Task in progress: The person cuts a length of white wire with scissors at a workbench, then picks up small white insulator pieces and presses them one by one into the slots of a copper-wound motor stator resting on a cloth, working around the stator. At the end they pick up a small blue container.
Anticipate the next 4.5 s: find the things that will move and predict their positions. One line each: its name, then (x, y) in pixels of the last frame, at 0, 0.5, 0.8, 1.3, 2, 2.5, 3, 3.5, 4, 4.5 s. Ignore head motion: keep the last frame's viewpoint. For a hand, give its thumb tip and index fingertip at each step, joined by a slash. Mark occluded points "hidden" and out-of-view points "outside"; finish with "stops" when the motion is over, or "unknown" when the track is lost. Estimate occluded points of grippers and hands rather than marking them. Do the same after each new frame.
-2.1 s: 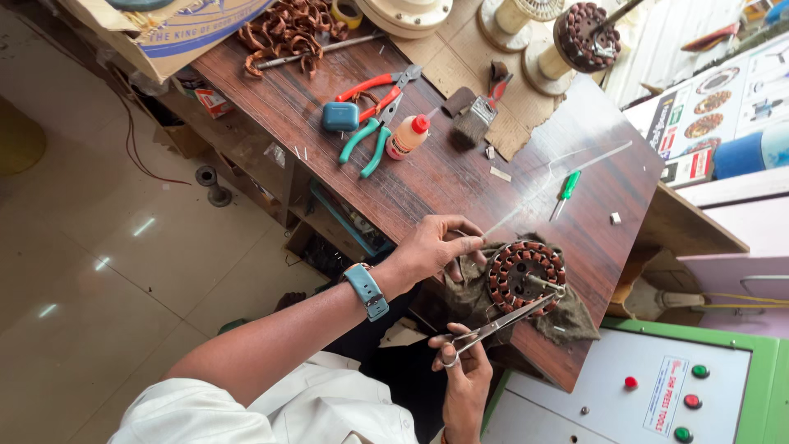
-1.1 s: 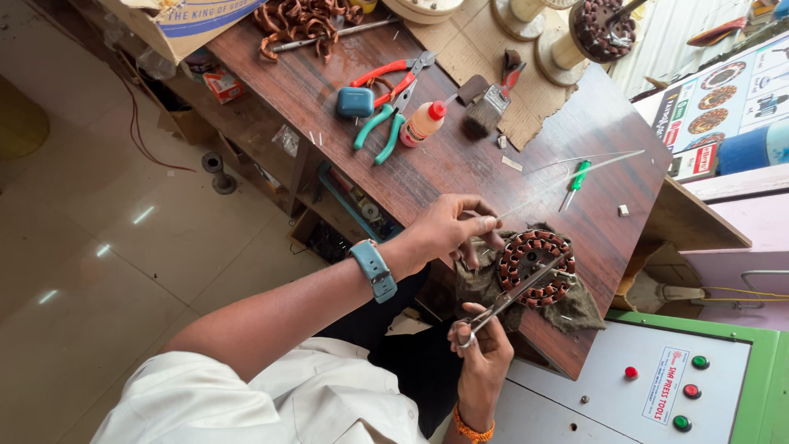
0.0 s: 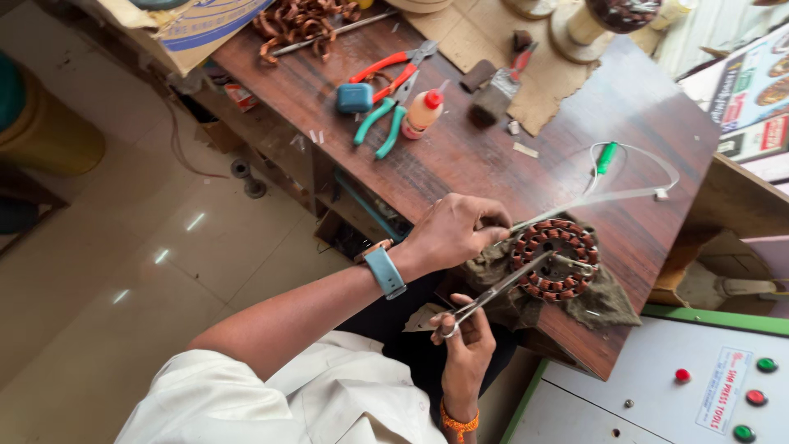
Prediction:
steel scissors: (483, 298) (486, 281) (475, 285) (485, 266) (477, 274) (478, 282) (482, 289) (505, 323) (508, 333) (621, 273)
long white wire sleeve: (623, 195) (571, 137) (581, 128) (609, 157) (630, 204) (618, 220) (617, 211) (596, 213) (559, 198) (567, 180)
small white insulator pieces: hidden hidden hidden hidden hidden hidden hidden hidden (475, 283) (531, 242)
left hand: (505, 231)/(505, 224) (462, 199)/(470, 194) (466, 189)/(473, 184) (472, 213)/(478, 215) (463, 246)/(469, 245) (465, 250)/(471, 251) (465, 257)/(469, 239) (485, 305)/(506, 298) (470, 287)/(479, 281) (522, 252)/(538, 247)
right hand: (447, 313)/(452, 298) (452, 314)/(452, 297) (436, 316)/(449, 275) (453, 321)/(456, 269) (458, 343)/(448, 291) (456, 356)/(448, 291) (463, 361)/(453, 304) (534, 406)/(471, 362) (553, 409)/(505, 367) (542, 257)/(561, 237)

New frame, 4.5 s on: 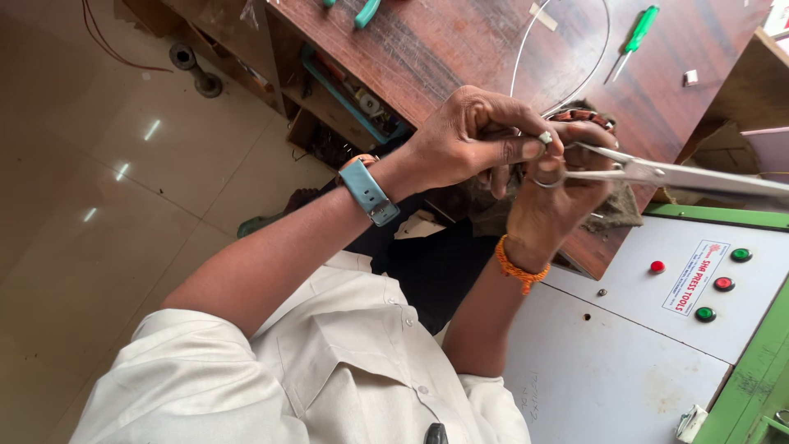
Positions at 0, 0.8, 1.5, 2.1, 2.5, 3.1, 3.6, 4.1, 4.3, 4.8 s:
steel scissors: (641, 171) (619, 131) (623, 149) (668, 157) (653, 160) (650, 158) (628, 153) (588, 143) (513, 134) (473, 120)
long white wire sleeve: (600, 55) (599, 30) (592, 23) outside outside outside (547, 98) (598, 54) (621, 34) (614, 80)
left hand: (534, 150)/(552, 144) (528, 137)/(554, 112) (546, 126)/(570, 99) (583, 121)/(617, 70) (580, 101)/(611, 72) (576, 106)/(606, 60) (521, 79)/(510, 67) (566, 5)/(562, 14) (526, 50)/(523, 56) (477, 85)/(470, 91)
right hand: (554, 156)/(576, 132) (529, 148)/(570, 116) (534, 140)/(567, 119) (567, 146)/(592, 121) (558, 135)/(591, 119) (560, 120)/(601, 125) (565, 117)/(595, 123) (530, 175)/(540, 143) (465, 202)/(458, 160) (448, 204)/(435, 169)

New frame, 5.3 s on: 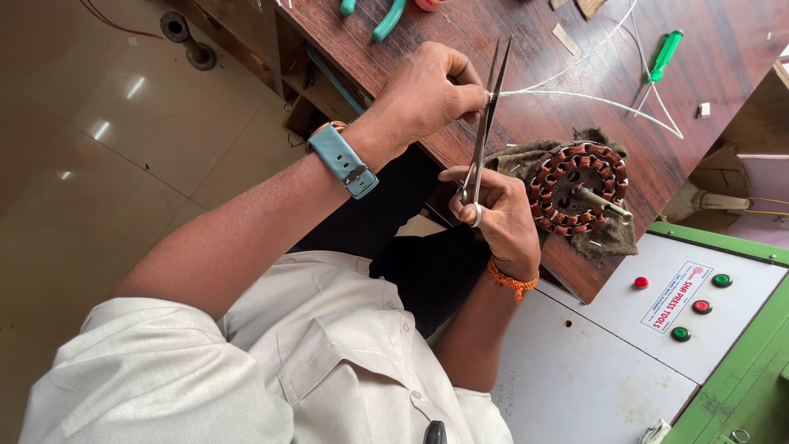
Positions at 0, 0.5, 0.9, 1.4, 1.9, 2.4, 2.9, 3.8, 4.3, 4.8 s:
steel scissors: (483, 136) (486, 145) (498, 104) (479, 88) stops
long white wire sleeve: (641, 113) (635, 148) (609, 129) stops
copper-wound motor stator: (578, 187) (578, 187) (578, 187) (578, 187) (557, 176) (545, 162) (537, 167) (549, 173) stops
small white insulator pieces: hidden (484, 91) (458, 82) (511, 108) (537, 93) (521, 84) (499, 142) (482, 244) (484, 260) (485, 258)
left hand: (482, 101)/(477, 104) (481, 89)/(476, 97) (459, 88)/(465, 102) (509, 114)/(518, 127) (535, 103)/(525, 114) (521, 93)/(509, 96) (503, 147)/(489, 146) (479, 246)/(467, 253) (482, 259)/(467, 265) (482, 259)/(469, 264)
right hand: (454, 211)/(444, 180) (460, 202)/(454, 186) (467, 151)/(488, 160) (618, 281)/(610, 259) (467, 332)/(463, 320) (531, 306)/(528, 295) (491, 308)/(486, 298) (583, 211)/(587, 210) (611, 195)/(619, 187) (616, 194)/(621, 193)

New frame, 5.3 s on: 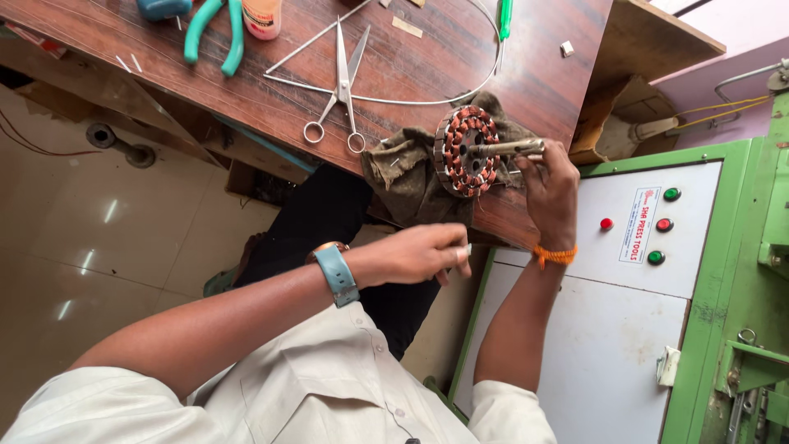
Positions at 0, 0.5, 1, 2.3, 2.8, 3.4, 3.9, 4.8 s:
small white insulator pieces: (467, 250) hidden hidden (479, 134) (456, 96) (455, 155) (451, 147) (452, 136)
left hand: (466, 250)/(457, 259) (458, 175)/(453, 163) (469, 128)/(461, 116) (481, 143)/(473, 143) (458, 111)/(464, 106) (452, 163)/(452, 154) (456, 155)/(456, 152) (458, 142)/(458, 148)
right hand: (513, 158)/(517, 148) (504, 212)/(510, 210) (463, 204)/(464, 205) (471, 159)/(476, 151) (485, 169)/(483, 167) (448, 170)/(452, 169) (461, 169)/(463, 170) (470, 182)/(469, 185)

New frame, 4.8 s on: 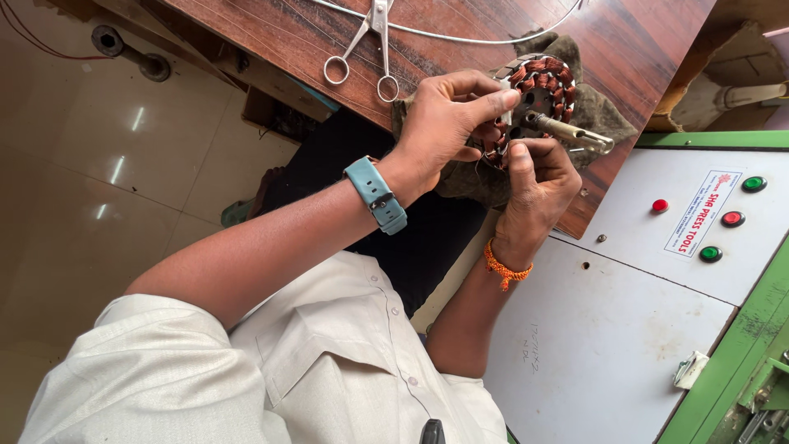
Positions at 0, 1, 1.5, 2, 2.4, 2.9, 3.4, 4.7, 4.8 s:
small white insulator pieces: (505, 86) (497, 94) (497, 107) (499, 120) (497, 119) (498, 121) (498, 125) (499, 137) (501, 141)
left hand: (511, 95)/(509, 102) (505, 104)/(503, 111) (502, 118)/(504, 118) (502, 131)/(502, 131) (504, 132)/(505, 127) (505, 135)/(506, 129) (504, 137)/(504, 131) (505, 148)/(505, 141) (505, 152)/(506, 143)

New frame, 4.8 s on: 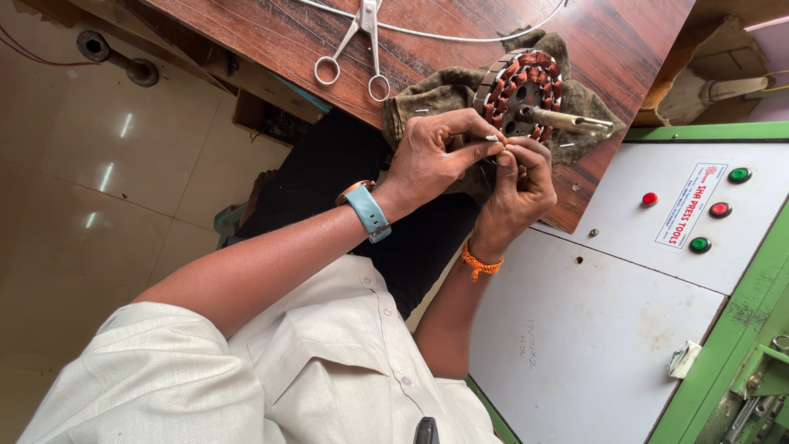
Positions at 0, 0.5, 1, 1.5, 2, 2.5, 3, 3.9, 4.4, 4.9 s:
copper-wound motor stator: (519, 106) (519, 106) (519, 106) (519, 106) (520, 108) (522, 107) (511, 91) (507, 96) (510, 98) (510, 102)
small white insulator pieces: (492, 138) (492, 116) (524, 146) (539, 147) (499, 86) (522, 115) (480, 85) (486, 79) (484, 89) (487, 97)
left hand: (497, 149)/(497, 140) (493, 132)/(498, 124) (514, 149)/(522, 139) (533, 149)/(537, 139) (501, 100)/(503, 87) (514, 125)/(514, 109) (479, 96)/(482, 87) (491, 93)/(494, 91) (490, 101)/(496, 100) (493, 109)/(498, 104)
right hand: (502, 148)/(504, 146) (501, 152)/(506, 152) (505, 154)/(516, 144) (523, 139)/(530, 131) (540, 181)/(549, 160) (543, 166)/(533, 162) (513, 153)/(509, 151) (529, 139)/(527, 135) (504, 132)/(508, 132) (503, 134)/(507, 135)

